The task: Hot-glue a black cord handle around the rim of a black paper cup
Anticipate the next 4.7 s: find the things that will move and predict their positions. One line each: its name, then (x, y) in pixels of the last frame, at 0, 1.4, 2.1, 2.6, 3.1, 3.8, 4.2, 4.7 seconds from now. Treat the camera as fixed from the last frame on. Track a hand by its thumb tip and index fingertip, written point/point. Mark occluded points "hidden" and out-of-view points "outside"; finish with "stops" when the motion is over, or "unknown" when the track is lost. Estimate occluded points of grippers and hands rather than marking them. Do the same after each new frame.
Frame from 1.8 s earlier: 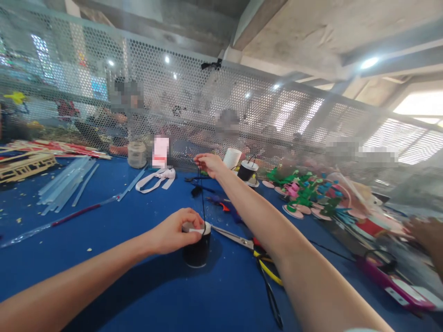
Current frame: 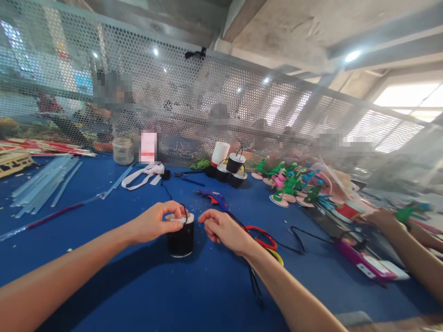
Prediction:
black paper cup with white rim: (181, 238) (178, 235) (187, 225) stops
blue hot glue gun: (216, 198) (231, 191) (223, 217) (220, 218) (222, 219) (224, 215) (224, 215) (222, 220)
left hand: (183, 225)/(178, 225) (183, 220)/(176, 225) (182, 215)/(177, 220) (183, 215)/(176, 219) stops
right hand: (205, 224)/(200, 223) (220, 204)/(218, 205) (214, 227)/(219, 239) (212, 229)/(219, 239) (212, 230)/(218, 240) (215, 226)/(221, 243) (214, 227)/(222, 244) (212, 232)/(218, 242)

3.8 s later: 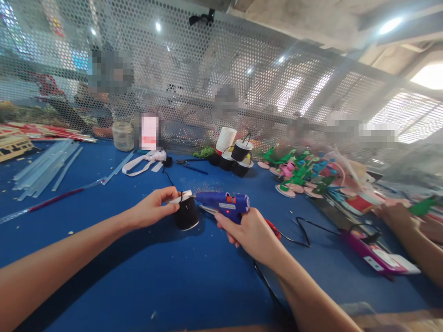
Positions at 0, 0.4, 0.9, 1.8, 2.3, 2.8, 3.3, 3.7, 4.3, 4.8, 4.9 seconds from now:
blue hot glue gun: (226, 204) (226, 204) (223, 209) (226, 203) (226, 202) (227, 202) (227, 200) (226, 202) (220, 211) (227, 199) (227, 198)
right hand: (215, 215)/(221, 232) (215, 215)/(222, 232) (212, 221)/(218, 231) (217, 214)/(224, 231) (218, 213)/(225, 230) (218, 213)/(224, 229) (218, 213)/(224, 228) (218, 213)/(225, 230) (211, 223)/(216, 232) (219, 212)/(224, 229) (219, 211)/(224, 228)

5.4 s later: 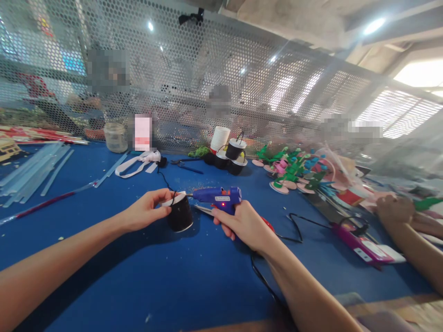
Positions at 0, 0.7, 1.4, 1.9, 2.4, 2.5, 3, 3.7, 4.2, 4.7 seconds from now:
black paper cup with white rim: (180, 214) (180, 216) (179, 214) (176, 214) (174, 219) (175, 220) (176, 223) (177, 226) (176, 224) (174, 230)
thin black cord: (165, 182) (165, 182) (165, 182) (165, 182) (165, 182) (165, 182) (171, 191) (177, 186) (173, 191) (172, 189)
blue hot glue gun: (220, 196) (212, 209) (217, 197) (219, 172) (195, 180) (204, 184) stops
left hand: (175, 206)/(165, 208) (175, 208)/(167, 209) (175, 207)/(165, 209) (169, 210)/(165, 208) (168, 214)/(165, 211) (168, 215)/(167, 213) (170, 216)/(169, 215) (172, 215)/(165, 212) (169, 216)/(166, 211) (180, 219)/(183, 212)
right hand: (212, 210)/(218, 225) (205, 223)/(212, 237) (211, 209)/(216, 225) (215, 180)/(218, 185) (199, 177)/(199, 184) (192, 175)/(191, 189) (184, 196)/(185, 200) (193, 200)/(196, 203) (191, 204)/(195, 204) (187, 208)/(192, 210)

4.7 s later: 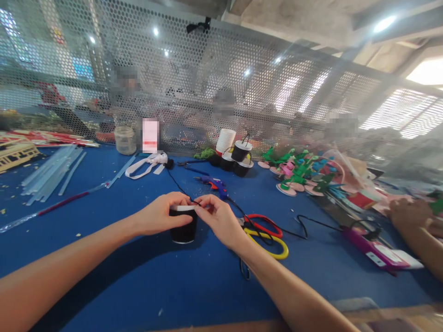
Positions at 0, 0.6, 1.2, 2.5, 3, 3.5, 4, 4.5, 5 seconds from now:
black paper cup with white rim: (183, 228) (186, 226) (184, 230) (191, 218) (188, 213) stops
thin black cord: (181, 189) (182, 190) (181, 191) (173, 184) stops
blue hot glue gun: (217, 186) (217, 186) (217, 186) (219, 169) (226, 200) (217, 217) (224, 210) (222, 213) (226, 208)
left hand: (190, 217)/(192, 211) (189, 216)/(190, 214) (189, 217)/(188, 218) (188, 213)/(179, 215) (185, 207)/(174, 211) stops
right hand: (196, 207)/(201, 209) (199, 207)/(202, 210) (196, 210)/(197, 214) (218, 181)/(220, 176) (215, 211)/(216, 218) (208, 225)/(215, 230) (211, 221)/(219, 230) (210, 224)/(218, 230) (214, 219)/(222, 232)

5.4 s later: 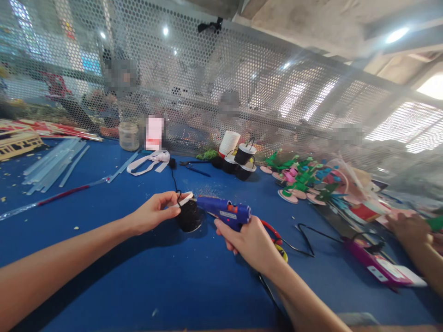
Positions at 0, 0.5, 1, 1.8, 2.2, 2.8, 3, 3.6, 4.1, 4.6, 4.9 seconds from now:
blue hot glue gun: (226, 210) (221, 219) (224, 217) (227, 212) (226, 212) (219, 222) (228, 213) (226, 214) (227, 213) (228, 204) (231, 191)
right hand: (214, 221)/(220, 234) (210, 226)/(216, 234) (210, 227)/(217, 235) (215, 221)/(222, 234) (215, 221)/(222, 235) (208, 230)/(213, 234) (214, 223)/(221, 235) (212, 226)/(219, 235) (214, 225)/(221, 236) (218, 214)/(222, 229) (221, 203)/(226, 205)

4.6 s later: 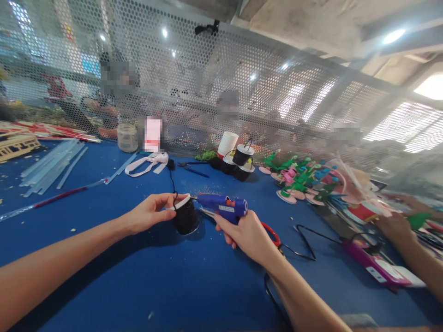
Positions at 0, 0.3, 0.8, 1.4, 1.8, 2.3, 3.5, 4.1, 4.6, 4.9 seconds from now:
black paper cup with white rim: (186, 216) (185, 216) (182, 219) (182, 226) (183, 229) stops
thin black cord: (173, 184) (173, 184) (173, 184) (183, 182) (193, 189) (184, 195) (184, 192) (185, 192) (182, 194) (181, 196)
blue hot glue gun: (224, 206) (228, 192) (213, 187) (212, 189) stops
left hand: (180, 212)/(167, 213) (181, 212)/(167, 213) (177, 215)/(168, 216) (179, 223)/(173, 222) (180, 217)/(172, 217) (178, 219)/(170, 217) (175, 219)/(168, 216) (182, 223)/(181, 219) (186, 218)/(179, 223) (186, 220)/(181, 221)
right hand: (215, 215)/(220, 231) (219, 204)/(224, 206) (210, 185)/(213, 194) (181, 186)/(183, 193) (208, 193)/(210, 203) (200, 199)/(203, 209) (199, 201)/(205, 210) (194, 206)/(199, 212) (193, 210)/(197, 215) (192, 209)/(197, 216)

